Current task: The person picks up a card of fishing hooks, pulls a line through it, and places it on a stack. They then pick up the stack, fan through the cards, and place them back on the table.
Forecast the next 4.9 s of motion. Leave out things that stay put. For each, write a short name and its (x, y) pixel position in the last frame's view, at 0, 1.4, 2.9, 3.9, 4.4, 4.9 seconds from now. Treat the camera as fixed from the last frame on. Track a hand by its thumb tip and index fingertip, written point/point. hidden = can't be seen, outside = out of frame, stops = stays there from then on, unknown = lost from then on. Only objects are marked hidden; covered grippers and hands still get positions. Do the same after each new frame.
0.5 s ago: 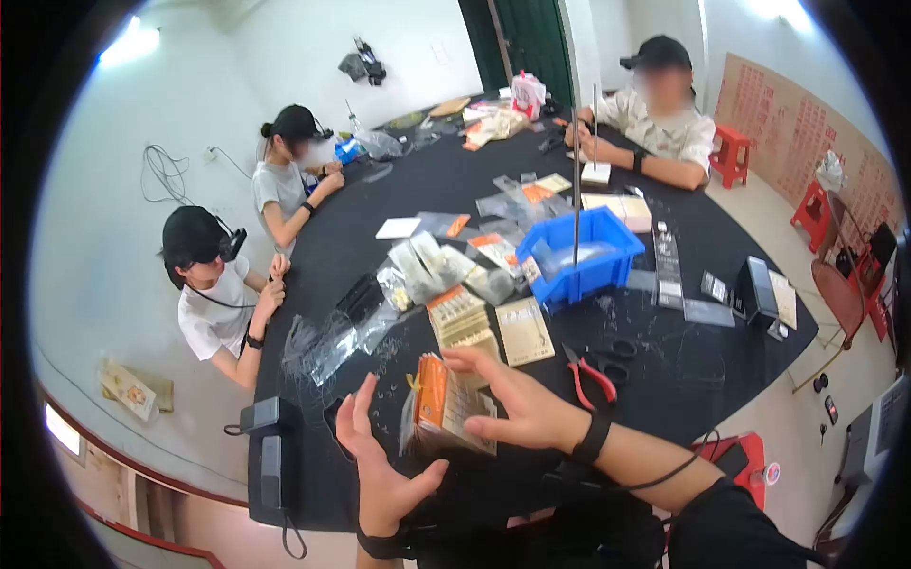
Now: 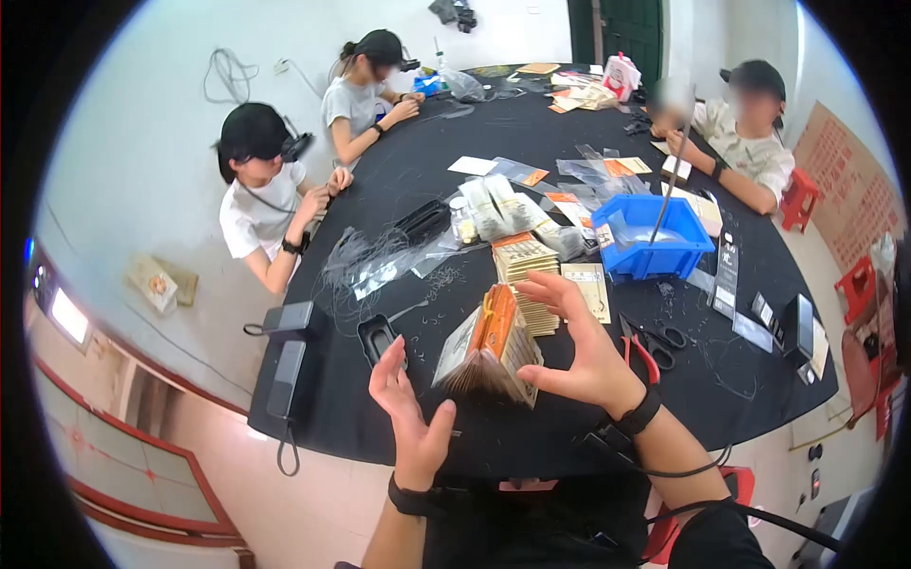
tied bundle of orange-topped fishing hook cards: (488, 349) (415, 279) stops
loose stack of orange-topped fishing hook cards: (525, 277) hidden (529, 286) (516, 252) (540, 316) (540, 350)
left hand: (451, 405)/(387, 352) (398, 395)/(395, 379) (492, 265)/(499, 279) (505, 256)/(490, 265) (546, 331)/(499, 292) (560, 395)/(536, 341)
right hand: (521, 372)/(533, 276) (361, 278)/(379, 207) (529, 247)/(554, 255) (523, 258)/(531, 265) (549, 340)/(553, 279) (561, 386)/(552, 305)

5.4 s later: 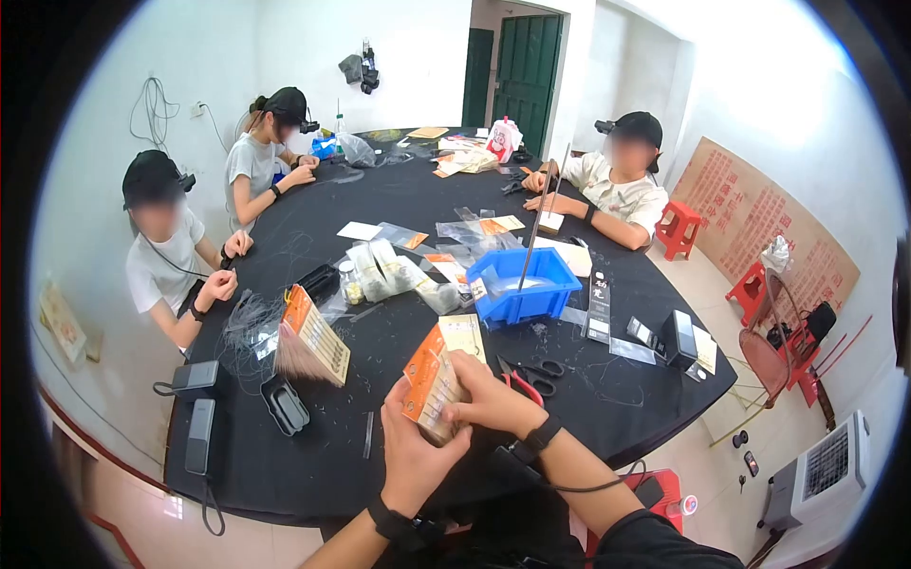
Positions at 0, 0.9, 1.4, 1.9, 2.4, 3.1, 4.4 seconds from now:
left hand: (464, 431)/(411, 384) (445, 425)/(428, 360) (418, 399)/(424, 373) (409, 390)/(422, 367) stops
right hand: (438, 412)/(434, 354) (444, 390)/(437, 344) (433, 387)/(427, 364) (445, 370)/(437, 353) (451, 368)/(442, 354) (452, 370)/(442, 359) (463, 367)/(453, 353)

